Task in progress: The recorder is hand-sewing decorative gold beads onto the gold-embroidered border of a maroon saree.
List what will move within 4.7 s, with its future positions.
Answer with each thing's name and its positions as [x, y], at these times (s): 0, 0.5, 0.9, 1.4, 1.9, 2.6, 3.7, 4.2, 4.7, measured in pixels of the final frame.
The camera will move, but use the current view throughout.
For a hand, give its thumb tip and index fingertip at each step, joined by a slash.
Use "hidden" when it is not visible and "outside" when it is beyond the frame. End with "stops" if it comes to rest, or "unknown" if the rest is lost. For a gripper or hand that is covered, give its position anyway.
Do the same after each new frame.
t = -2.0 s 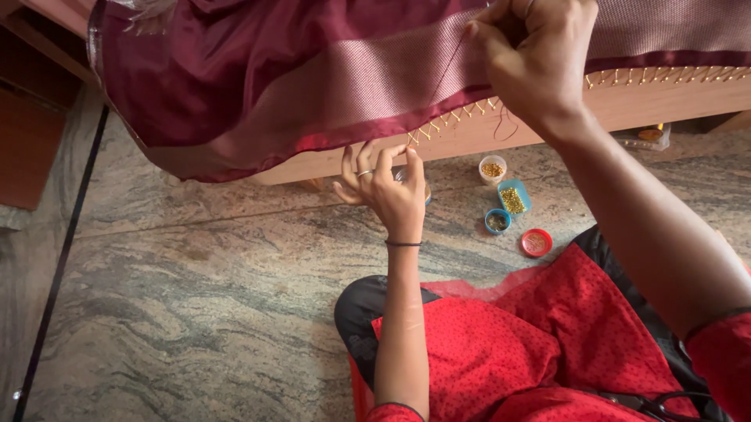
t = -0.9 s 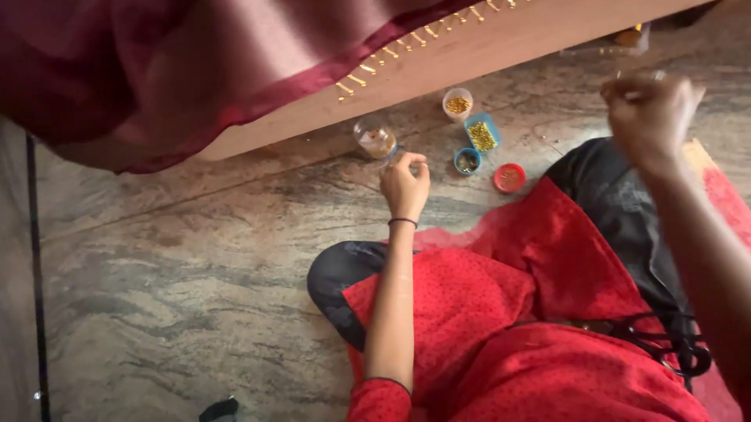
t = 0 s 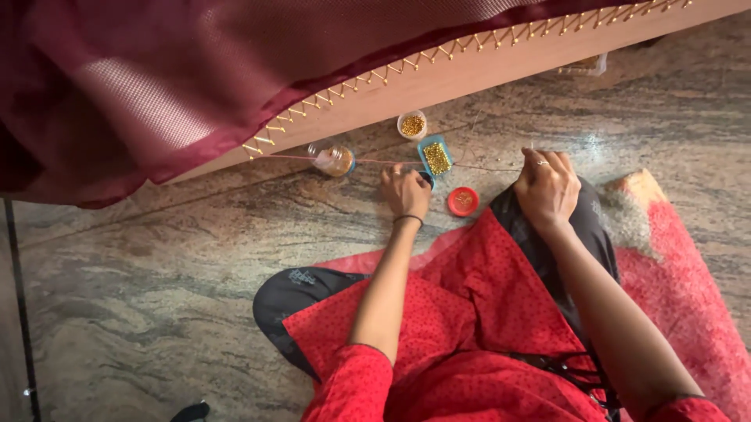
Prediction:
sewing needle with maroon thread: [532, 147] [529, 156] [433, 187] [424, 197] [426, 200] [427, 202] hidden hidden [510, 164]
small gold bead: hidden [433, 179] [427, 175] [422, 185] [424, 189] [424, 205] hidden hidden hidden
left hand: [422, 180]/[419, 180] [428, 183]/[423, 170] [415, 180]/[412, 160] [409, 185]/[407, 166] [410, 188]/[408, 169] [428, 211]/[410, 184] [222, 150]/[216, 150] [349, 196]/[350, 191] [415, 163]/[414, 161]
right hand: [529, 161]/[526, 150] [533, 157]/[530, 150] [442, 195]/[442, 190] [435, 204]/[434, 197] [436, 208]/[436, 199] [434, 213]/[426, 199] unknown

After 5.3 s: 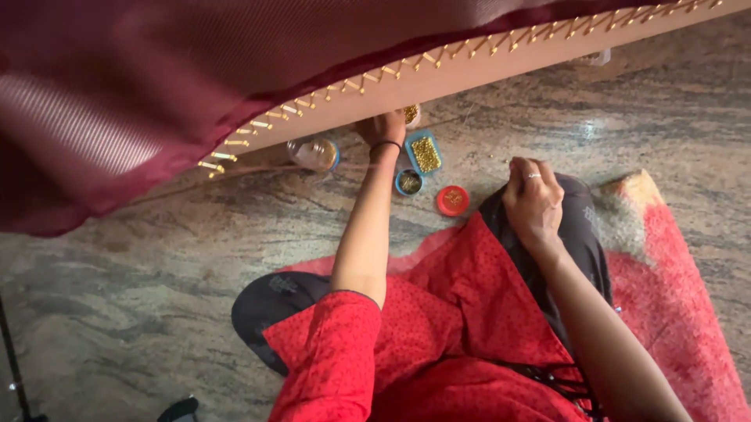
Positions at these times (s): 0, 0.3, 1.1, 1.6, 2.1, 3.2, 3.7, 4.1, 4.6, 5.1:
sewing needle with maroon thread: [512, 163] [509, 163] [493, 182] [363, 246] [350, 264] [471, 136] [347, 164] [274, 180] [230, 202] [220, 203]
maroon saree with gold border: [164, 82] [164, 82] [164, 82] [164, 82] [164, 82] [164, 82] [163, 79] [158, 93] [149, 98] [152, 93]
small gold bead: hidden hidden [385, 202] [361, 227] [352, 244] [259, 242] hidden hidden hidden hidden
left hand: [393, 95]/[378, 88] [404, 96]/[394, 91] [377, 208]/[386, 203] [348, 233]/[362, 222] [342, 247]/[351, 236] [255, 255]/[261, 249] [210, 182]/[211, 188] [194, 203]/[196, 229] [182, 213]/[184, 237] [183, 209]/[191, 231]
right hand: [514, 165]/[515, 160] [512, 168]/[512, 163] [496, 173]/[495, 163] [372, 246]/[373, 239] [361, 272]/[361, 263] [501, 130]/[514, 130] [515, 118]/[515, 108] [282, 181]/[283, 171] [236, 205]/[231, 199] [236, 210]/[228, 200]

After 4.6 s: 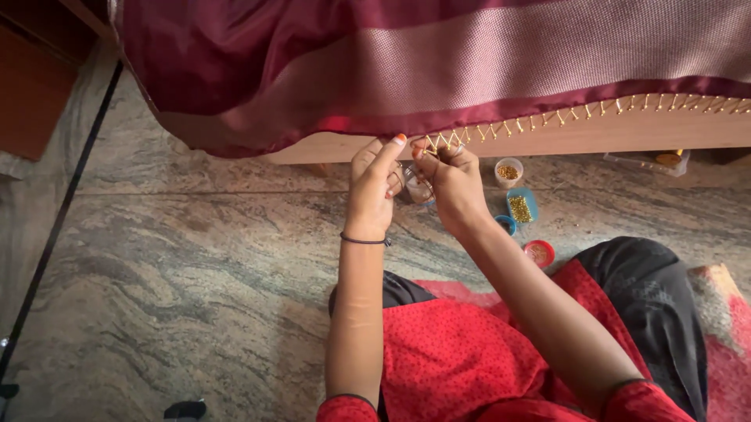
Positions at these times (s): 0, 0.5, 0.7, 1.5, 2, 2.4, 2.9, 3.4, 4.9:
sewing needle with maroon thread: [414, 149] [413, 144] [416, 144] [416, 148] [417, 147] [418, 146] [420, 129] [420, 129] [719, 244]
left hand: [398, 137]/[386, 157] [394, 137]/[389, 156] [402, 137]/[395, 155] [409, 139]/[400, 157] [408, 139]/[391, 163] [408, 139]/[395, 160] [411, 142]/[411, 152] [411, 142]/[405, 158] [426, 153]/[424, 149]
right hand: [418, 152]/[415, 146] [422, 153]/[419, 144] [423, 154]/[422, 146] [423, 157]/[420, 152] [424, 155]/[422, 148] [423, 158]/[422, 152] [429, 154]/[433, 152] [438, 162]/[444, 155] outside

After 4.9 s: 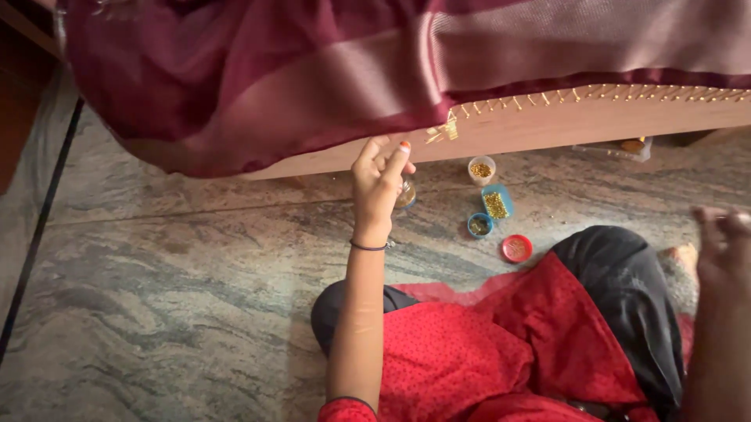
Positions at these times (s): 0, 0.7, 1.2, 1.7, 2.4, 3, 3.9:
sewing needle with maroon thread: [697, 212] [697, 205] hidden hidden hidden [433, 117] [402, 104]
left hand: [405, 146]/[402, 143] [386, 187]/[365, 166] [398, 155]/[379, 140] [422, 132]/[420, 117] [420, 138]/[415, 121] [400, 141]/[398, 130] [401, 146]/[399, 130]
right hand: [732, 213]/[738, 209] [699, 213]/[708, 214] [725, 315]/[721, 311] [733, 333]/[735, 340] [701, 229]/[703, 223] [447, 120]/[439, 110] [418, 112]/[402, 108]

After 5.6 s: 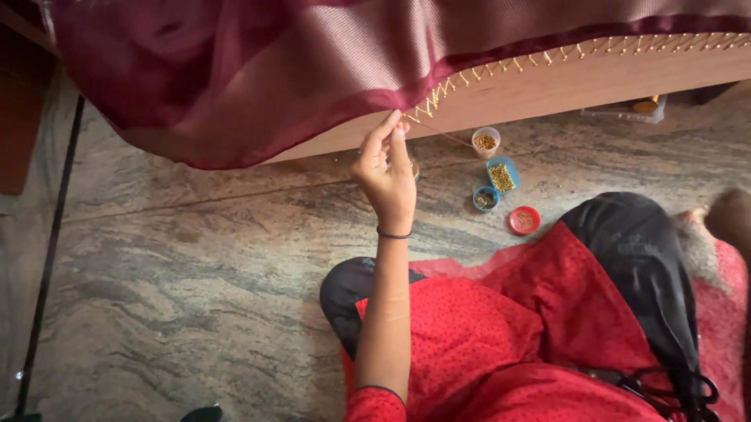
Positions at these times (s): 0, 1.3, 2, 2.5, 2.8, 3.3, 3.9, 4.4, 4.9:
sewing needle with maroon thread: hidden [413, 133] [430, 180] [419, 211] [420, 211] [419, 210] [409, 211] [414, 208] [527, 181]
maroon saree with gold border: [329, 56] [323, 53] [325, 55] [328, 56] [326, 56] [331, 51] [341, 44] [342, 62] [342, 62]
left hand: [399, 129]/[398, 113] [396, 131]/[392, 116] [372, 125]/[386, 121] [391, 137]/[397, 135] [392, 141]/[397, 143] [372, 118]/[382, 132] [379, 124]/[390, 123] [407, 149]/[405, 147] [396, 164]/[421, 155]
right hand: [715, 199]/[722, 189] [420, 144]/[421, 132] [426, 197]/[422, 190] [420, 229]/[416, 225] [422, 227]/[420, 225] [420, 227]/[417, 225] [411, 230]/[409, 225] [413, 227]/[412, 221] [527, 185]/[526, 179]

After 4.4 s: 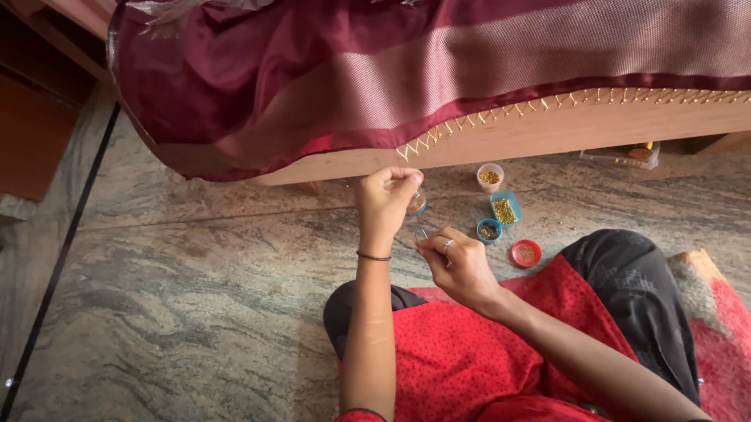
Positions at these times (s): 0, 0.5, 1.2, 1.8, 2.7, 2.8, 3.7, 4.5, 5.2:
sewing needle with maroon thread: [424, 232] [533, 213] [625, 214] [622, 206] [610, 210] [611, 209] [524, 194] [516, 199] [515, 205]
left hand: [418, 177]/[416, 175] [408, 190]/[431, 183] [501, 214]/[498, 214] [513, 200]/[509, 199] [493, 223]/[490, 219] [494, 217]/[490, 217] [507, 194]/[515, 196] [496, 193]/[505, 192] [493, 197]/[502, 195]
right hand: [422, 250]/[421, 245] [533, 217]/[532, 211] [630, 221]/[624, 211] [629, 214]/[622, 205] [617, 219]/[611, 210] [616, 216]/[610, 208] [529, 194]/[532, 189] [525, 205]/[526, 202] [525, 212]/[523, 208]

